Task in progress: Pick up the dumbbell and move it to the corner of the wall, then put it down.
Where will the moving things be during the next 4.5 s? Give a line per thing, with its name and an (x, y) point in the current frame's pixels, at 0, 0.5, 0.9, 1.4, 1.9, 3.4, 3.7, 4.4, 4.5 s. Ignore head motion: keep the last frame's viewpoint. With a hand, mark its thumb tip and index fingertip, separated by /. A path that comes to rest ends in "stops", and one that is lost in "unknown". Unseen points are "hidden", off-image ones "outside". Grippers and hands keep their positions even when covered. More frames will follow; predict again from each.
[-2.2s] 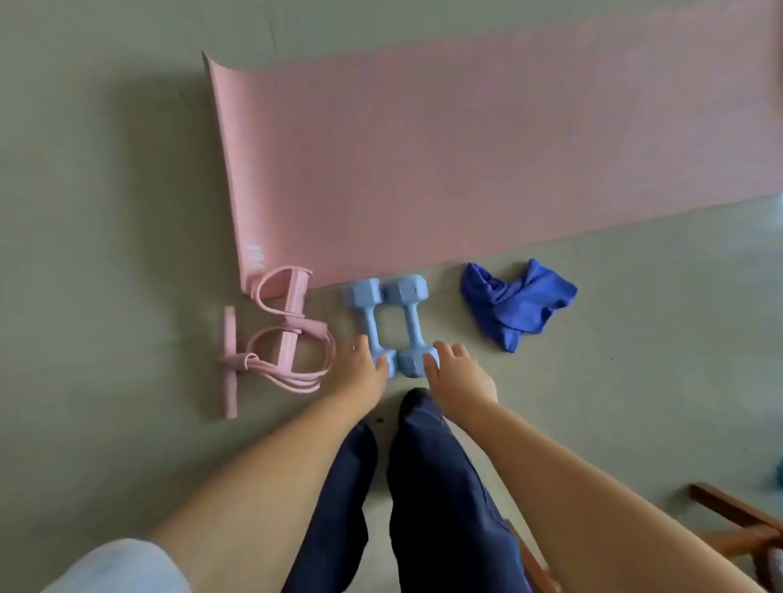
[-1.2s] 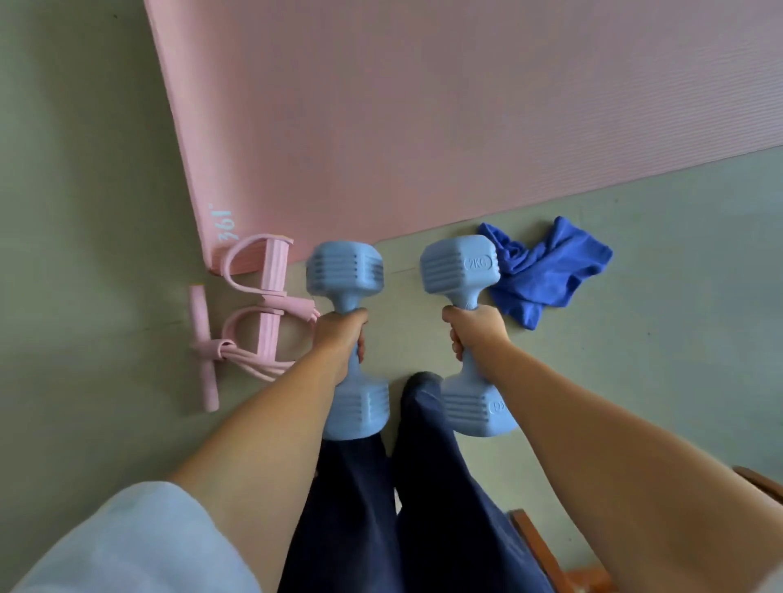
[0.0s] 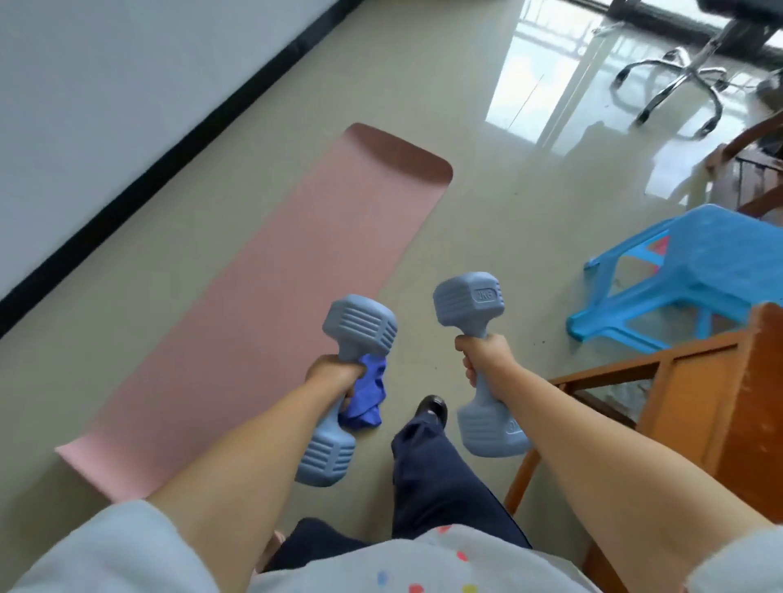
light blue dumbbell: (341, 391) (469, 187) (512, 72) outside outside outside outside (478, 15) (478, 16)
light blue dumbbell: (482, 366) (585, 204) (624, 103) (651, 8) outside outside (501, 0) (496, 25) (495, 24)
left hand: (357, 378)/(354, 379) (490, 171)/(491, 169) (533, 55)/(533, 49) outside outside outside outside outside/(485, 0) outside/(485, 3)
right hand: (460, 351)/(465, 352) (569, 183)/(573, 181) (615, 75)/(618, 74) outside outside outside outside (496, 3)/outside outside

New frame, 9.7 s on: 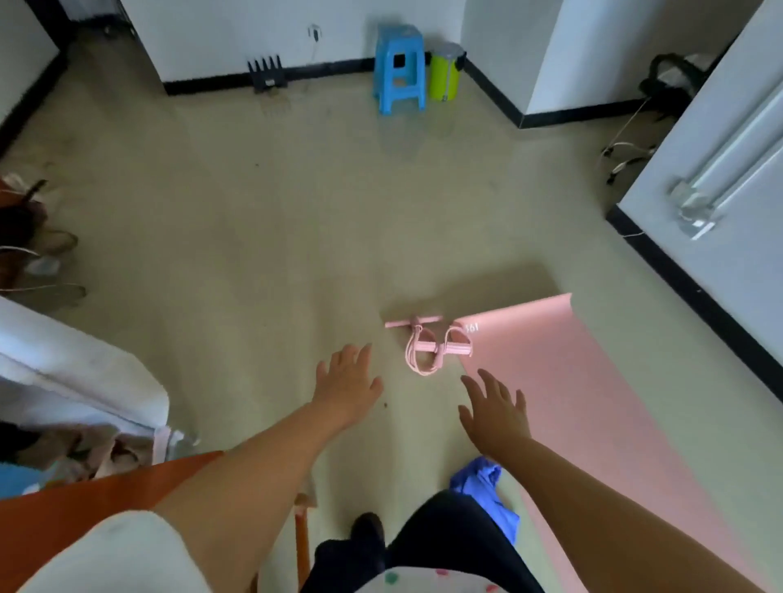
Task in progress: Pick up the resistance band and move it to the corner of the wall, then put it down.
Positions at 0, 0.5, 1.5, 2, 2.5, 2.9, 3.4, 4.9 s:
pink pedal resistance band: (429, 345) (429, 345) (429, 345) (428, 347) (438, 307) (458, 274) (434, 357) hidden
left hand: (378, 373)/(367, 339) (399, 251)/(398, 233) (405, 289)/(415, 285) (411, 327)/(416, 321) (429, 277)/(433, 273) (451, 232)/(463, 232) (463, 297)/(484, 302) outside
right hand: (461, 404)/(464, 374) (461, 281)/(469, 269) (425, 321)/(438, 324) (437, 358)/(444, 362) (446, 323)/(453, 327) (460, 299)/(463, 304) (412, 388)/(412, 399) unknown

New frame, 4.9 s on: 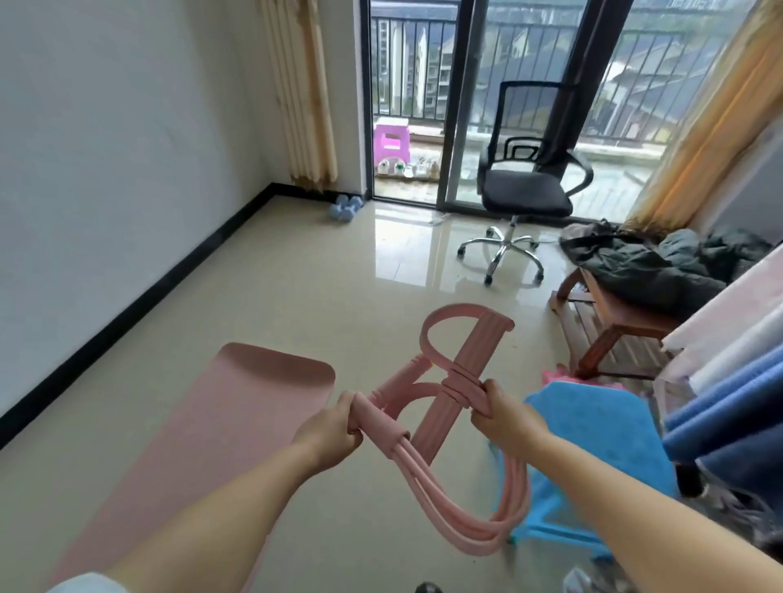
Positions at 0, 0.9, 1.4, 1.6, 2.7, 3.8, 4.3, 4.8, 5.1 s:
pink pedal resistance band: (443, 418) (391, 199) (372, 148) (350, 142) (312, 114) (314, 202) (317, 209) stops
left hand: (353, 425)/(353, 404) (347, 201)/(345, 195) (338, 155)/(334, 153) (320, 146)/(315, 143) (292, 110)/(290, 110) (303, 196)/(303, 195) (306, 202)/(307, 205) (302, 181)/(302, 180) (295, 144)/(294, 147)
right hand: (482, 408)/(485, 400) (409, 197)/(412, 193) (388, 145)/(390, 144) (364, 139)/(366, 138) (319, 112)/(322, 113) (319, 199)/(323, 201) (320, 206)/(324, 209) (318, 184)/(322, 187) (306, 146)/(309, 147)

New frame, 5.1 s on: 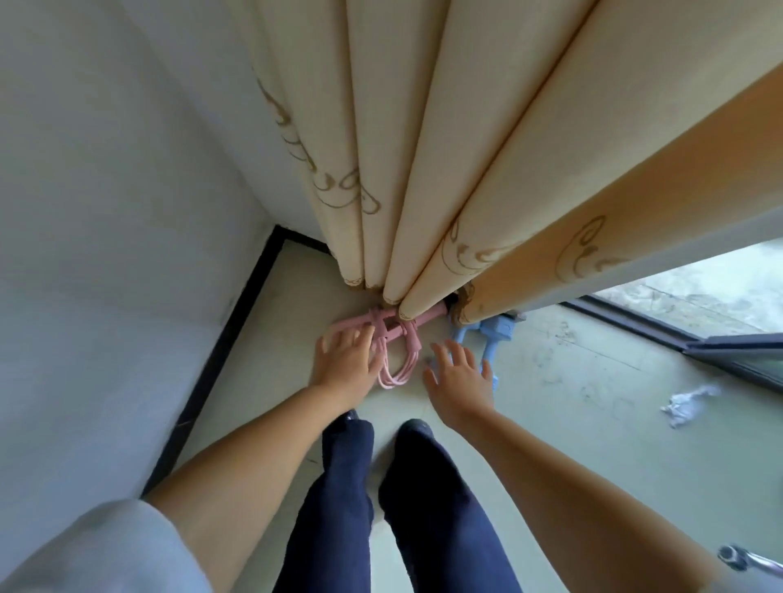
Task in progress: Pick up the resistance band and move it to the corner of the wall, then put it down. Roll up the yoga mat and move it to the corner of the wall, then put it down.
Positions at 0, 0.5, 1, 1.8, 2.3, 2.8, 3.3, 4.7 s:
left hand: (380, 345)/(369, 321) (326, 432)/(301, 366) outside outside outside unknown
right hand: (427, 362)/(433, 334) (419, 414)/(428, 355) (377, 470)/(336, 407) outside unknown

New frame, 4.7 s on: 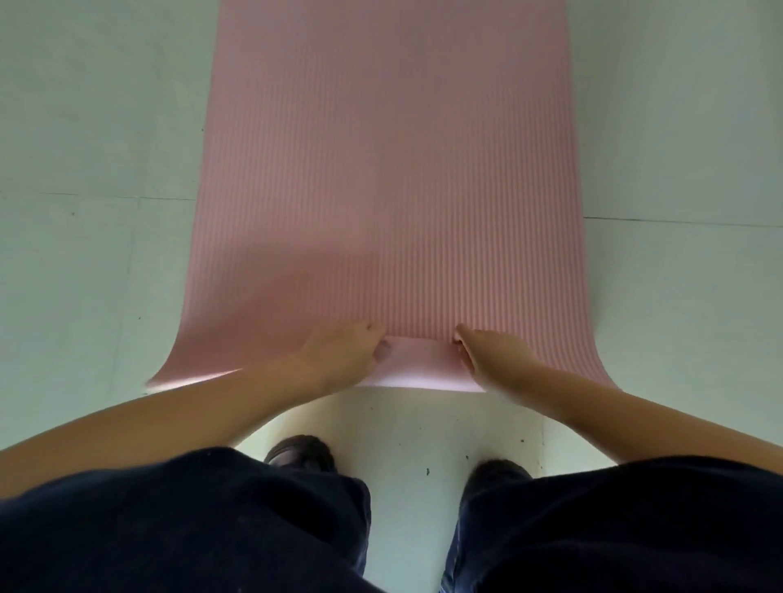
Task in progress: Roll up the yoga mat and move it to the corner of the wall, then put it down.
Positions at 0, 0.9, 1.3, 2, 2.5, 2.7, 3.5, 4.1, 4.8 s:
pink yoga mat: (389, 208) (391, 193) (389, 186) (394, 178) (405, 182) (415, 228) (417, 185) (405, 177) (404, 137)
left hand: (381, 339)/(374, 345) (354, 344)/(373, 327) (365, 335)/(338, 328) (367, 332)/(370, 286) (362, 336)/(363, 313) (370, 390)/(369, 352) (355, 348)/(387, 296) (336, 290)/(335, 250) (375, 259)/(389, 189)
right hand: (461, 345)/(462, 343) (445, 366)/(423, 338) (436, 343)/(434, 334) (441, 317)/(414, 276) (461, 323)/(441, 321) (467, 378)/(439, 366) (441, 336)/(414, 293) (468, 391)/(440, 323) (448, 293)/(446, 210)

